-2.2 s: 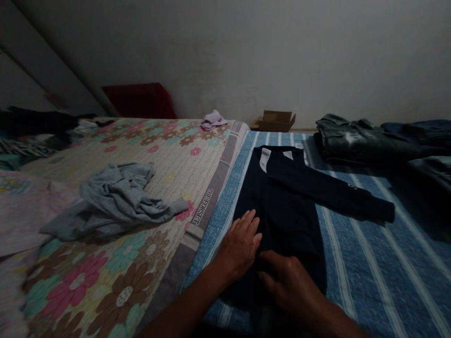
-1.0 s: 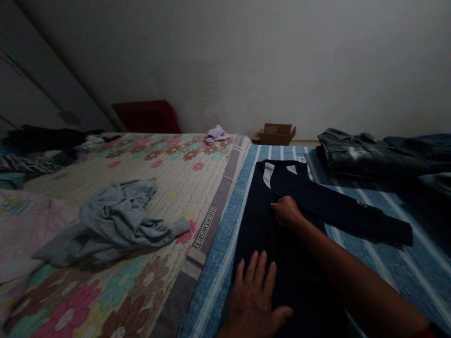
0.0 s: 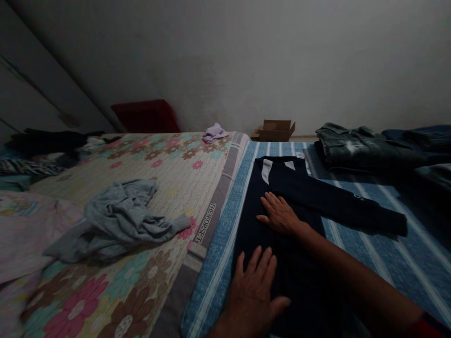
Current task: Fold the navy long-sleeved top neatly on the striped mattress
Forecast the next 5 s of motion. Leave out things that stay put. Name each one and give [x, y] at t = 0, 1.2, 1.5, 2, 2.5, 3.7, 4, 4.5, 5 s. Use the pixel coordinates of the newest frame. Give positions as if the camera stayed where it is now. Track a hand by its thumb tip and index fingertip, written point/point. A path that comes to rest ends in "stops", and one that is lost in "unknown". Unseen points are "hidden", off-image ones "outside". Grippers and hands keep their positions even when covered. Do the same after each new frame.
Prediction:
navy long-sleeved top: [282, 240] [289, 242] [287, 229] [289, 234] [289, 236] [289, 234] [290, 236] [289, 238] [286, 238]
left hand: [288, 301]/[278, 259] [260, 287]/[262, 265] [260, 285]/[262, 266] [262, 284]/[263, 265] [265, 283]/[266, 266] [278, 271]/[269, 251] [275, 267]/[267, 248] [268, 286]/[269, 267] [263, 286]/[263, 262]
right hand: [257, 217]/[261, 199] [267, 216]/[266, 211] [278, 264]/[276, 268] outside/[277, 330] outside/[270, 323] outside outside outside [277, 307]/[272, 308]

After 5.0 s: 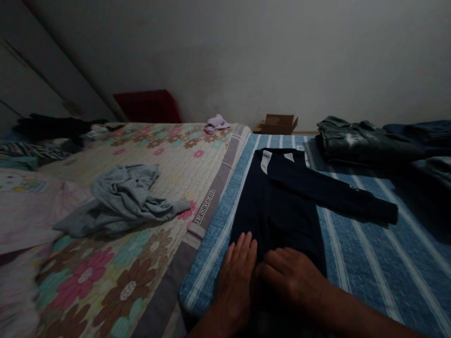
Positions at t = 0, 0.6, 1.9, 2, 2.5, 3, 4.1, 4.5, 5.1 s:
navy long-sleeved top: [279, 222] [278, 210] [277, 205] [275, 227] [275, 219] [276, 217] [270, 214] [269, 201] [268, 198]
left hand: [255, 264]/[257, 244] [262, 269]/[262, 240] [267, 258]/[267, 232] [270, 259]/[267, 233] [267, 252]/[267, 229] [280, 232]/[272, 210] [259, 196]/[261, 191] [262, 161]/[264, 156] [259, 155]/[260, 151]
right hand: [267, 279]/[263, 280] [264, 233]/[265, 235] [269, 223]/[267, 229] [270, 212]/[267, 219] [268, 188]/[267, 192] [269, 189]/[267, 194] [258, 189]/[258, 180] [265, 166]/[262, 160] [266, 165]/[263, 160]

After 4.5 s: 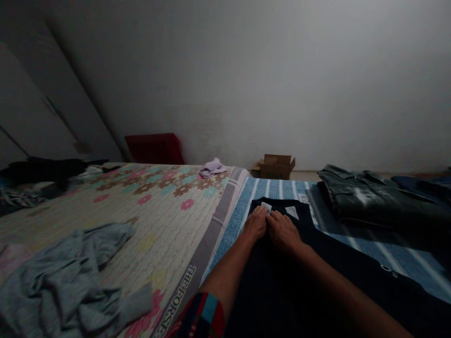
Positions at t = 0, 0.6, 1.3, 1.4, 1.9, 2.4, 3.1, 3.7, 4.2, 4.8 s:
navy long-sleeved top: [278, 282] [276, 274] [277, 272] [277, 273] [277, 274] [278, 276] [283, 298] [288, 295] [297, 315] outside
left hand: [266, 218]/[268, 209] [262, 209]/[263, 201] [257, 203]/[259, 203] [259, 204]/[259, 204] [260, 202]/[257, 200] [268, 214]/[268, 206] [268, 253]/[269, 238] unknown
right hand: [269, 226]/[266, 217] [270, 222]/[267, 214] [266, 220]/[268, 214] [266, 220]/[268, 213] [266, 220]/[269, 210] [267, 221]/[270, 211] [267, 221]/[271, 210] [263, 238]/[269, 229] [260, 250]/[267, 233] [261, 274]/[268, 247]

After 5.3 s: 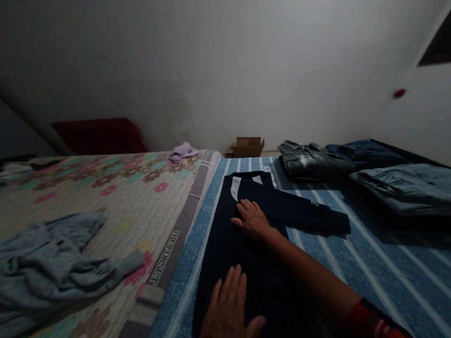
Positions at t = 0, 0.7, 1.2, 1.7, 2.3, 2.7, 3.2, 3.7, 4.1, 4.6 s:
navy long-sleeved top: [250, 255] [248, 234] [249, 232] [250, 233] [253, 228] stops
left hand: [254, 318]/[249, 275] [243, 198]/[248, 194] [244, 191]/[247, 186] [254, 195]/[248, 186] [256, 187]/[249, 187] stops
right hand: [233, 219]/[237, 206] [327, 210]/[335, 211] unknown

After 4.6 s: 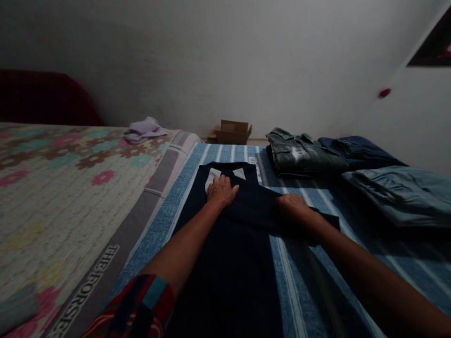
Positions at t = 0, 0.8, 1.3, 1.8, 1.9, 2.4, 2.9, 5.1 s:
right hand: [283, 207]/[279, 211] [300, 228]/[302, 235] [283, 206]/[283, 208] stops

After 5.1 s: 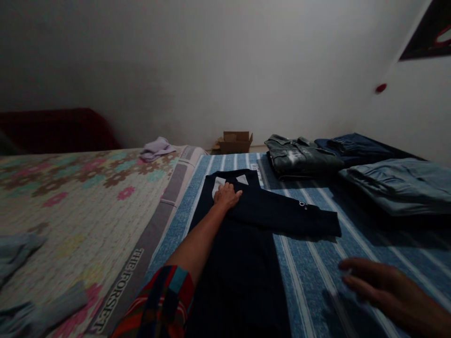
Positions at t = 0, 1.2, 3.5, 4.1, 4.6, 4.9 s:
navy long-sleeved top: [238, 244] [236, 243] [234, 246] [235, 262] stops
left hand: [241, 191]/[234, 190] [240, 195]/[235, 188] [224, 193]/[227, 182] [220, 215]/[224, 206] [230, 262]/[229, 243] [231, 264]/[231, 244]

